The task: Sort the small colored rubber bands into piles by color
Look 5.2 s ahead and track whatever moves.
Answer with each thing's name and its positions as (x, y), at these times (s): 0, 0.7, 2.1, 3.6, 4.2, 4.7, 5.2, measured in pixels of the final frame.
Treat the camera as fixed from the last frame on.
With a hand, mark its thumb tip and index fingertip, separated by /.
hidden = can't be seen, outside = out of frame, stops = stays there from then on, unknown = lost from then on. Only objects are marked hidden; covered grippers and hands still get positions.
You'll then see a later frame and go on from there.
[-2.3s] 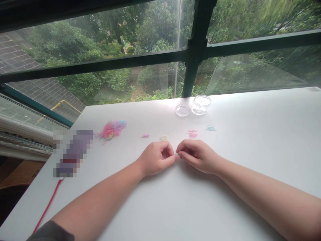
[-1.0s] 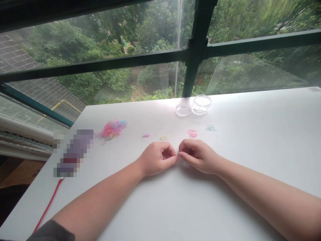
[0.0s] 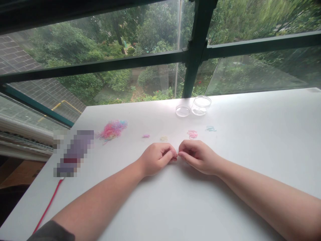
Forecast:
small purple rubber band: (178, 155) (178, 155) (178, 157) (177, 156) (154, 140) (145, 135) (148, 136)
left hand: (174, 153)/(175, 160) (175, 157)/(176, 159) (176, 159)/(175, 160) (175, 158)/(174, 159) (152, 140)/(153, 140) (144, 135)/(144, 134) (146, 136)/(147, 136)

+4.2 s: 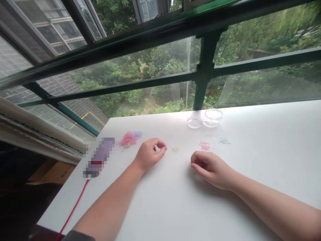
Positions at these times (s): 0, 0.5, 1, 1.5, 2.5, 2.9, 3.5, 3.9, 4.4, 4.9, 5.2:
small purple rubber band: (167, 149) (158, 144) (161, 145) hidden hidden hidden hidden hidden hidden hidden hidden
left hand: (165, 149)/(165, 149) (157, 144)/(157, 143) (159, 145)/(159, 145) (170, 148)/(172, 149) (114, 142)/(117, 140) (126, 148)/(127, 143) (126, 150)/(127, 145) (129, 151)/(128, 144) (135, 142)/(131, 132) (134, 146)/(132, 138) (134, 144)/(135, 138)
right hand: (195, 166)/(197, 169) (194, 167)/(197, 170) (194, 167)/(197, 169) (193, 167)/(195, 169) (192, 163)/(196, 167) (192, 160)/(195, 162) (205, 179)/(206, 180) (200, 176)/(202, 177) (201, 178)/(204, 181) (201, 176)/(204, 179) (201, 176)/(203, 177)

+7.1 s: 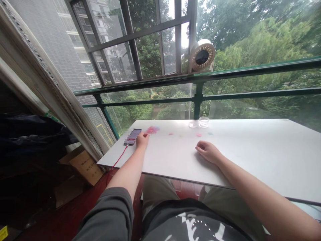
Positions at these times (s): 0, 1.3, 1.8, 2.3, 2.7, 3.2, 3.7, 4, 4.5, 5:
small yellow rubber band: (149, 135) (167, 132) (188, 143) stops
left hand: (149, 135)/(148, 135) (167, 132)/(167, 132) (190, 145)/(187, 144) stops
right hand: (197, 148)/(198, 150) (193, 147)/(194, 148) (189, 143)/(190, 146) (191, 145)/(192, 146) stops

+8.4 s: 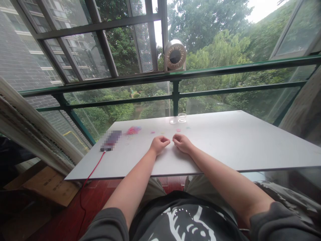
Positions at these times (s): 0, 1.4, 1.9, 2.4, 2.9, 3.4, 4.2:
small yellow rubber band: (171, 141) (169, 140) (161, 132) (162, 133) hidden hidden hidden
left hand: (170, 142)/(169, 142) (167, 140)/(167, 142) (160, 132)/(161, 133) (160, 131)/(161, 132) (125, 135)/(126, 136) (130, 142)/(129, 139) (130, 143)/(129, 140)
right hand: (174, 141)/(174, 142) (171, 141)/(172, 142) (170, 147)/(172, 149) (170, 151)/(173, 151) (171, 150)/(174, 151) (171, 148)/(167, 146) (171, 146)/(168, 147)

